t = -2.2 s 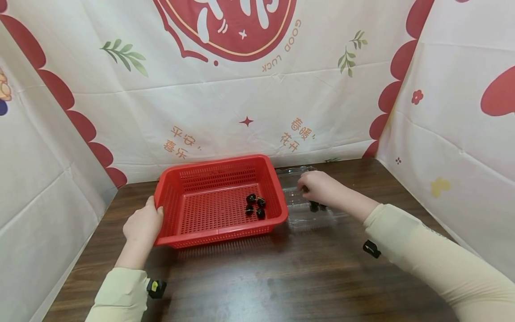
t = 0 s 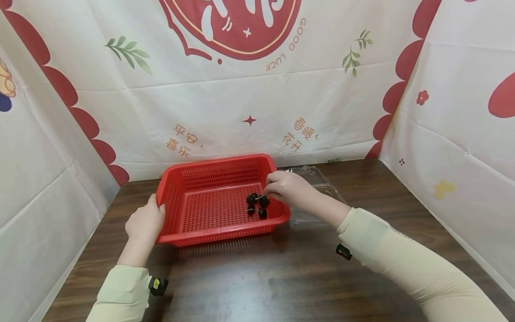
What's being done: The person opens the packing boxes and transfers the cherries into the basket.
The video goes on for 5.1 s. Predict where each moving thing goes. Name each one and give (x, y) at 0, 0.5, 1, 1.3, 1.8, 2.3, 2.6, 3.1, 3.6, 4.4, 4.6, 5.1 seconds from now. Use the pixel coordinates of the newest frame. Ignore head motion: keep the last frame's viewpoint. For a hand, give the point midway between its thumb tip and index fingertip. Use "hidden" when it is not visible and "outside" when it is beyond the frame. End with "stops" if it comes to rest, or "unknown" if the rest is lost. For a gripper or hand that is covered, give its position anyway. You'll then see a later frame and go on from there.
pair of dark cherries: (264, 200) hidden hidden hidden hidden hidden hidden (252, 192) (253, 192) (257, 193) stops
right hand: (273, 195) (269, 204) (268, 208) (267, 209) (267, 209) (270, 204) (271, 201) (270, 198) (269, 198) (270, 190) (277, 187) (303, 185)

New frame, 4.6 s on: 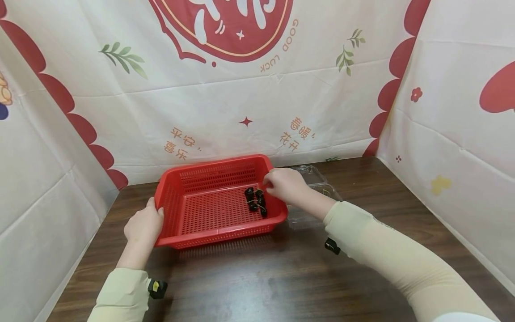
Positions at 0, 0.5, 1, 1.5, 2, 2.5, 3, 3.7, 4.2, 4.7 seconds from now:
pair of dark cherries: (319, 201) (319, 201) (319, 201) (319, 201) (319, 201) (310, 195) (304, 191) (294, 184) (289, 180) (274, 181)
right hand: (274, 187) (299, 184) (327, 182) (331, 189) (332, 192) (329, 186) unknown

